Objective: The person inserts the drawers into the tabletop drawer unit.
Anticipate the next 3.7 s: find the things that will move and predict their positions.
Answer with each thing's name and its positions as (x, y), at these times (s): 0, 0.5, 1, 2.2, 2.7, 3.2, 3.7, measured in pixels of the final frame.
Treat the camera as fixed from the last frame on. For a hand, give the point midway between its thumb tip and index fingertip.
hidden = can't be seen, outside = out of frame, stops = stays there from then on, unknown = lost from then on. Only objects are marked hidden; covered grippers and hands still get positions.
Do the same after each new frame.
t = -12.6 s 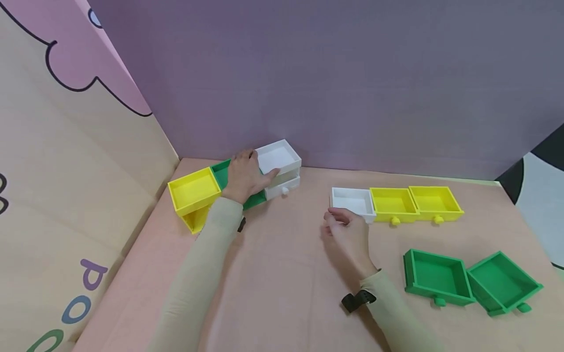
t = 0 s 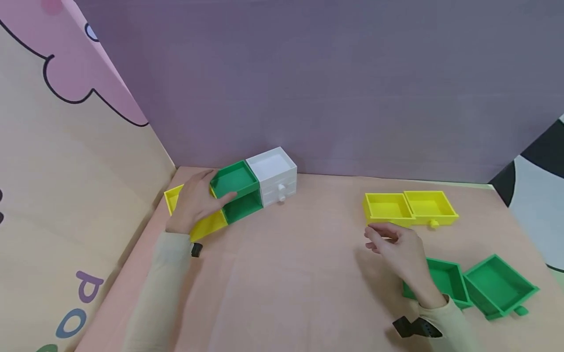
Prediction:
green drawer with knob: (441, 281) (441, 281) (441, 281) (435, 272) (424, 266) (400, 258) (371, 252)
right hand: (373, 225) (418, 259) (440, 286) (439, 290) (434, 286) (410, 279) (382, 272)

